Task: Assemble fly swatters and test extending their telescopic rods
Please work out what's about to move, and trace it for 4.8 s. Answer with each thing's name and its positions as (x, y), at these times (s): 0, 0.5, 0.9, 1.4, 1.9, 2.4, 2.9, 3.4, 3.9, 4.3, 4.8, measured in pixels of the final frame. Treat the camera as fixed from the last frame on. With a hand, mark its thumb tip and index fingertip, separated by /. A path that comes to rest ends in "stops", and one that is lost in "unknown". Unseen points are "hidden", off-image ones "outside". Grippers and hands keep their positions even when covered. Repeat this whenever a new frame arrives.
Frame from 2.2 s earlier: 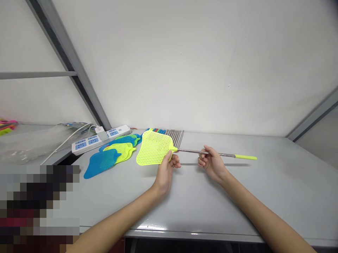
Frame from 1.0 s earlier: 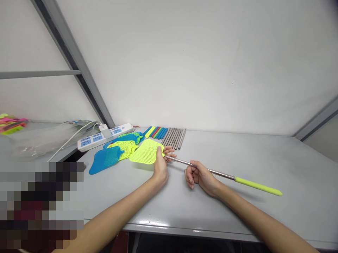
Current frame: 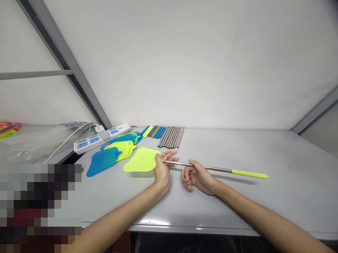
neon yellow telescopic fly swatter: (183, 164) (185, 164) (188, 165) (189, 166) (190, 166) (192, 167) (192, 168) (193, 169) (193, 169) stops
left hand: (160, 153)/(170, 152) (162, 154)/(172, 152) (164, 154)/(174, 153) (165, 154)/(175, 152) (165, 155)/(176, 155) (166, 158)/(179, 157) (166, 158)/(179, 158) (168, 159)/(179, 156) (170, 158)/(181, 156) (171, 158)/(182, 157) (174, 159)/(186, 158)
right hand: (190, 160)/(189, 179) (190, 160)/(188, 180) (190, 160)/(187, 181) (189, 160)/(186, 182) (190, 160)/(187, 182) (189, 160)/(187, 183) (189, 162)/(188, 185) stops

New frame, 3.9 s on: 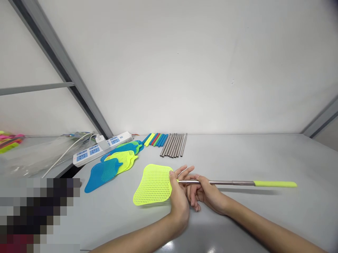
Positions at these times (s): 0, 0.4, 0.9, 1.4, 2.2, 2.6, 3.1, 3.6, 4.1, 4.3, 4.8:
neon yellow telescopic fly swatter: (201, 182) (203, 182) (204, 182) (204, 182) (208, 177) (206, 178) (199, 177) (199, 178) (198, 172) (199, 170) (193, 166)
left hand: (175, 171)/(186, 167) (177, 171)/(188, 168) (179, 171)/(192, 169) (180, 171)/(194, 172) (187, 170)/(201, 185) (175, 168)/(186, 165) (174, 163)/(184, 163) (173, 166)/(186, 166) (181, 166)/(185, 176) (182, 167)/(182, 182) (175, 164)/(176, 176)
right hand: (195, 175)/(193, 203) (195, 175)/(194, 202) (196, 172)/(194, 203) (195, 173)/(198, 201) (194, 171)/(195, 191) (198, 170)/(202, 190) (196, 170)/(201, 191) (196, 170)/(202, 191) (197, 166)/(205, 182) (201, 162)/(208, 175) (216, 151)/(222, 164)

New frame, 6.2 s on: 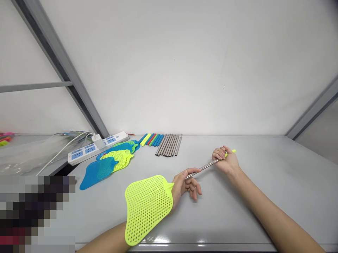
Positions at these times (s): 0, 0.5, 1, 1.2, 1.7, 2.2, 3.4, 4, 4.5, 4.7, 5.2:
neon yellow telescopic fly swatter: (194, 174) (192, 174) (191, 174) (189, 173) (189, 176) (186, 177) (184, 179) (184, 175) (186, 172) stops
left hand: (187, 171)/(200, 171) (185, 171)/(199, 173) (184, 171)/(197, 173) (183, 172)/(196, 173) (184, 172)/(198, 175) (185, 172)/(199, 178) (188, 172)/(201, 181) (188, 168)/(202, 172) (183, 166)/(196, 168) (181, 165)/(194, 167) (179, 165)/(191, 167)
right hand: (222, 147)/(227, 153) (220, 151)/(225, 159) (218, 154)/(223, 160) (218, 153)/(223, 161) (216, 155)/(221, 163) (211, 159)/(217, 167) (207, 163)/(213, 171) (208, 159)/(214, 166) (211, 157)/(215, 164) (212, 155)/(217, 161) (213, 154)/(218, 160)

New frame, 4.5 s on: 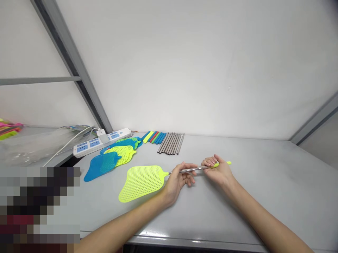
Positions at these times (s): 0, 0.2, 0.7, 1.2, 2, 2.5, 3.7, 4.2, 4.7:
neon yellow telescopic fly swatter: (187, 170) (188, 169) (189, 169) (184, 167) (184, 169) (183, 170) (185, 167) (187, 163) (187, 167)
left hand: (184, 164)/(197, 167) (182, 163)/(195, 166) (181, 163)/(192, 165) (172, 157)/(184, 167) (175, 158)/(182, 168) (176, 159)/(183, 169) (176, 159)/(186, 162) (196, 175)/(200, 177) (188, 170)/(188, 171)
right hand: (212, 157)/(217, 164) (214, 155)/(218, 161) (215, 154)/(219, 161) (210, 157)/(215, 164) (207, 160)/(213, 165) (207, 161)/(212, 167) (210, 160)/(215, 164) stops

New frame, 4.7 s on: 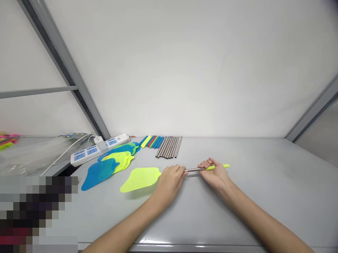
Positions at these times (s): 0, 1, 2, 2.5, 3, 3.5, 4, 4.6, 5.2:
neon yellow telescopic fly swatter: (185, 171) (186, 178) (185, 171) (188, 169) (190, 171) (190, 173) (187, 173) stops
left hand: (186, 174)/(186, 174) (185, 178)/(186, 183) (186, 173)/(184, 178) (175, 182)/(187, 170) (186, 175)/(182, 184) (185, 177)/(178, 187) (184, 176)/(177, 187) (186, 176)/(180, 184) (186, 178)/(181, 186)
right hand: (208, 159)/(212, 164) (208, 162)/(211, 172) (215, 157)/(218, 162) (219, 153)/(222, 159) (225, 148)/(229, 156) (224, 148)/(227, 159) (222, 150)/(225, 162) (220, 156)/(221, 160) (224, 159)/(225, 164)

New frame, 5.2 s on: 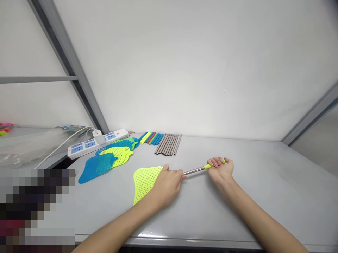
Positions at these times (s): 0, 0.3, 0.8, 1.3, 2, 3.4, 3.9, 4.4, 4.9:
right hand: (222, 158)/(223, 164) (222, 160)/(222, 166) (219, 157)/(220, 166) (219, 153)/(217, 157) (209, 158)/(212, 169) (204, 161)/(207, 162) (204, 163)/(208, 163) (209, 158)/(213, 158) (210, 157)/(214, 162)

